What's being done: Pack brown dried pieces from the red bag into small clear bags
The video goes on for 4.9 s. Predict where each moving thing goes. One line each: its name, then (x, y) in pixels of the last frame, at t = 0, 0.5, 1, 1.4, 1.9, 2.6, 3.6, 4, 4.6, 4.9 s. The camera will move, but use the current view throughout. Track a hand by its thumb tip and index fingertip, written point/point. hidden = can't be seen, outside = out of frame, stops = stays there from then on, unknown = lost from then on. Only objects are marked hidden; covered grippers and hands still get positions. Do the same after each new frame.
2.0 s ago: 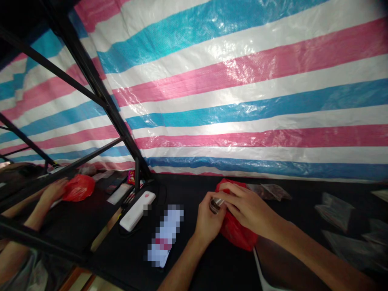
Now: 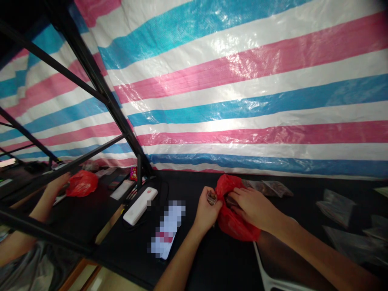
small clear bag of brown pieces: (211, 198) (207, 196) (213, 199) (216, 205) (218, 200) (220, 203) (220, 204) (219, 199) (226, 205) (244, 205)
small clear scoop cup: (231, 200) (230, 194) (234, 196) (219, 196) (226, 195) (235, 197) (235, 199) (234, 200) hidden hidden
left hand: (222, 202)/(215, 196) (216, 191)/(209, 189) (222, 196)/(217, 189) (225, 205)/(211, 186) (226, 202)/(221, 190) (219, 207)/(223, 203) (220, 206)/(223, 205) (222, 199)/(223, 197) (234, 210)/(229, 195) (242, 221)/(237, 201)
right hand: (233, 204)/(229, 201) (237, 195)/(230, 195) (238, 200)/(233, 198) (225, 210)/(217, 195) (229, 200)/(232, 203) (240, 199)/(232, 196) (239, 201)/(228, 195) (236, 204)/(225, 194) (239, 210)/(236, 212) (255, 195)/(253, 195)

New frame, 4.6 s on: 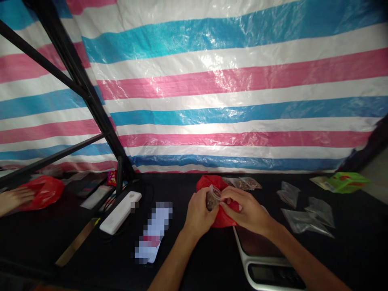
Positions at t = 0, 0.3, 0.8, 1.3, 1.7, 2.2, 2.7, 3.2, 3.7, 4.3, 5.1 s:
small clear bag of brown pieces: (212, 199) (227, 197) (258, 221) stops
left hand: (218, 203)/(214, 191) (226, 212)/(221, 195) (215, 211)/(218, 209) (213, 198)/(220, 201) (205, 194)/(212, 199) (204, 194)/(211, 201) (205, 195)/(210, 204) (208, 196)/(212, 207) stops
right hand: (224, 202)/(221, 204) (236, 186)/(234, 187) (251, 205)/(245, 205) (253, 178)/(248, 178) (251, 180)/(246, 181) (249, 182)/(248, 189) (250, 182)/(248, 190) (248, 182)/(245, 190) (241, 193)/(241, 202) (240, 191)/(243, 201) (243, 189)/(247, 200)

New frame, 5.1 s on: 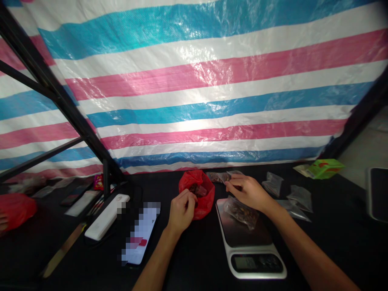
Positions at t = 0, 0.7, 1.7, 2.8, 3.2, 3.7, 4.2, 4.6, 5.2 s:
small clear bag of brown pieces: (241, 213) (241, 213) (241, 213) (241, 213) (241, 213) (240, 213) (235, 204) (214, 185) (202, 192)
left hand: (192, 194)/(197, 205) (193, 195)/(198, 205) (190, 195)/(196, 206) (188, 195)/(195, 205) (186, 194)/(193, 204) (187, 194)/(193, 204) (181, 190)/(188, 201) (177, 186)/(184, 198) (177, 185)/(183, 197)
right hand: (227, 183)/(231, 194) (226, 184)/(232, 195) (228, 181)/(229, 196) (222, 188)/(228, 201) (225, 187)/(227, 196) (229, 208)/(224, 188) (235, 211)/(223, 191) (210, 193)/(206, 174) (199, 198)/(188, 180)

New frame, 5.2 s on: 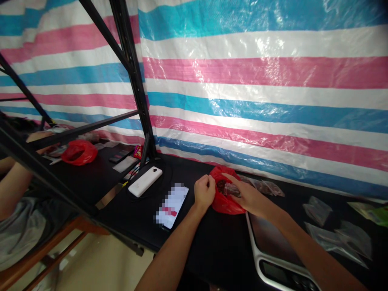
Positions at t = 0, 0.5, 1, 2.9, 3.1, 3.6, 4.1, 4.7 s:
small clear bag of brown pieces: (233, 190) (261, 200) (272, 221) hidden (230, 189) (230, 190) (232, 189) (234, 190)
right hand: (230, 194)/(222, 174) (252, 202)/(246, 187) (288, 193)/(281, 191) unknown

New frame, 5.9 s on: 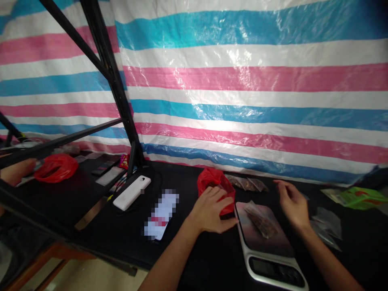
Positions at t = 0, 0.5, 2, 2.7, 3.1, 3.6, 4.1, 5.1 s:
small clear bag of brown pieces: (260, 220) (260, 220) (248, 201) (250, 204) (253, 204) (254, 201) (258, 201) (278, 180)
left hand: (229, 212)/(232, 204) (210, 188)/(214, 181) (247, 198)/(246, 197) (247, 197)/(247, 199) (248, 197)/(248, 198) (247, 197)/(248, 200) (248, 199)/(249, 205) (227, 188)/(231, 185)
right hand: (279, 181)/(273, 180) (285, 183)/(278, 182) (256, 195)/(258, 191) (253, 195)/(252, 182) (253, 195)/(254, 183) (251, 197)/(253, 186) (251, 200)/(251, 188) (298, 203)/(291, 191)

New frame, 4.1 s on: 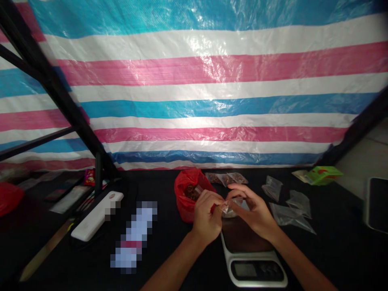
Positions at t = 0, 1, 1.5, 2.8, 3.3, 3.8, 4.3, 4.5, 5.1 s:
small clear bag of brown pieces: (230, 208) (247, 182) stops
small clear scoop cup: (198, 191) hidden hidden (199, 190) (204, 188) (205, 185) (205, 179) (207, 183) (209, 181)
red plastic bag: (191, 194) (191, 194) (191, 194) (195, 197) (196, 194) (198, 192) (202, 185) stops
small empty clear bag: (272, 188) (273, 186) (237, 205) (173, 179) (172, 175) (181, 178) (174, 181) (188, 187) (187, 184)
left hand: (225, 201)/(227, 208) (204, 193)/(207, 189) (230, 210)/(230, 189) (179, 182)/(177, 183) (180, 184)/(176, 179) (188, 185)/(187, 178) (183, 182)/(174, 183) (198, 195)/(188, 187) (199, 193)/(186, 185)
right hand: (229, 201)/(228, 188) (274, 191)/(268, 180) (245, 197)/(241, 188) (201, 190)/(199, 191) (209, 193)/(199, 189) (207, 187)/(200, 183) (206, 181)/(201, 174) (212, 187)/(204, 182) (210, 184)/(208, 180)

